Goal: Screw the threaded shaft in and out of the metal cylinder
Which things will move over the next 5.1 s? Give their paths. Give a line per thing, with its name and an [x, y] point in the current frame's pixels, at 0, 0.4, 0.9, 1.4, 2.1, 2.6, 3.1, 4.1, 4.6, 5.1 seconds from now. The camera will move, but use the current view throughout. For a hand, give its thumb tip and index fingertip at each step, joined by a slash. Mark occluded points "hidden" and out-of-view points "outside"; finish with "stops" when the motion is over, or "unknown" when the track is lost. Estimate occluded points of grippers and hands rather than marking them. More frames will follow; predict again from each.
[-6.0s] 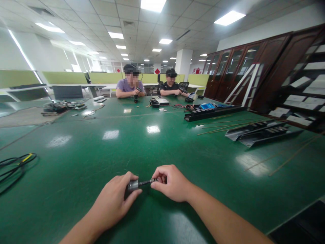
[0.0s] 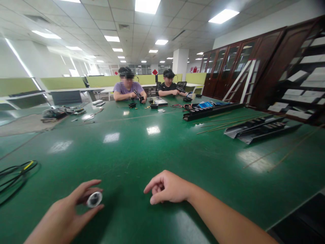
metal cylinder with shaft: [94, 199] [142, 196] [138, 193] [140, 195] [139, 195] [139, 195] [139, 195] [141, 194] stops
left hand: [110, 202]/[109, 184] [145, 198]/[148, 192] [142, 196]/[144, 185] [143, 199]/[144, 191] [144, 198]/[144, 191] [144, 200]/[145, 193] [143, 200]/[145, 193] [144, 201]/[147, 193] [145, 200]/[147, 194] [148, 196]/[148, 191]
right hand: [150, 207]/[144, 194] [151, 199]/[149, 193] [149, 199]/[146, 191] [148, 198]/[146, 194] [149, 198]/[148, 194] [150, 199]/[148, 195] [152, 201]/[149, 196] [153, 202]/[149, 196] [152, 202]/[150, 195] [151, 197]/[151, 193]

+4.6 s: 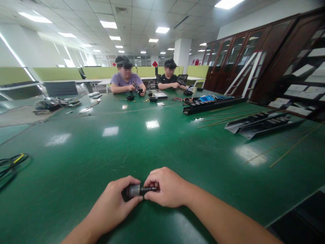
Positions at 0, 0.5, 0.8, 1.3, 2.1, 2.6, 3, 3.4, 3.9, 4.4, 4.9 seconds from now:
left hand: [140, 197]/[142, 190] [143, 193]/[143, 188] [143, 193]/[143, 188] [143, 193]/[143, 187] [142, 193]/[143, 188] [142, 190]/[143, 186] [142, 190]/[143, 187] [142, 189]/[143, 186] [141, 191]/[142, 186] [140, 194]/[139, 189] [137, 193]/[133, 188]
right hand: [146, 198]/[145, 192] [146, 193]/[147, 189] [146, 193]/[147, 189] [145, 194]/[147, 189] [146, 193]/[147, 189] stops

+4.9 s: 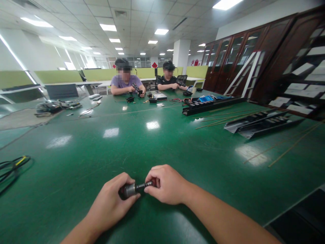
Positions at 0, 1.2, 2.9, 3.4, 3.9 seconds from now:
small metal coil spring: [147, 184] [150, 180] [155, 171] [151, 175] hidden
right hand: [147, 191]/[148, 187] [148, 187]/[149, 184] [151, 178]/[152, 176] [149, 182]/[149, 178] [147, 176]/[145, 179]

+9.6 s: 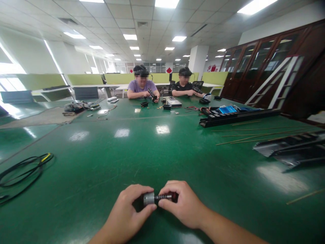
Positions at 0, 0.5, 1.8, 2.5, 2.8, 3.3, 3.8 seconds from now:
metal cylinder with shaft: [149, 199] [148, 199] [146, 197] [146, 197] [145, 196] [144, 195] [141, 192]
left hand: [153, 205]/[153, 193] [152, 205]/[152, 193] [150, 203]/[150, 191] [150, 202]/[150, 190] [149, 202]/[149, 190] [148, 199]/[148, 188] [146, 196]/[145, 185]
right hand: [160, 203]/[159, 201] [161, 203]/[159, 201] [162, 201]/[162, 199] [162, 200]/[162, 198] [163, 199]/[162, 197] [162, 199]/[163, 197] [162, 196]/[164, 196]

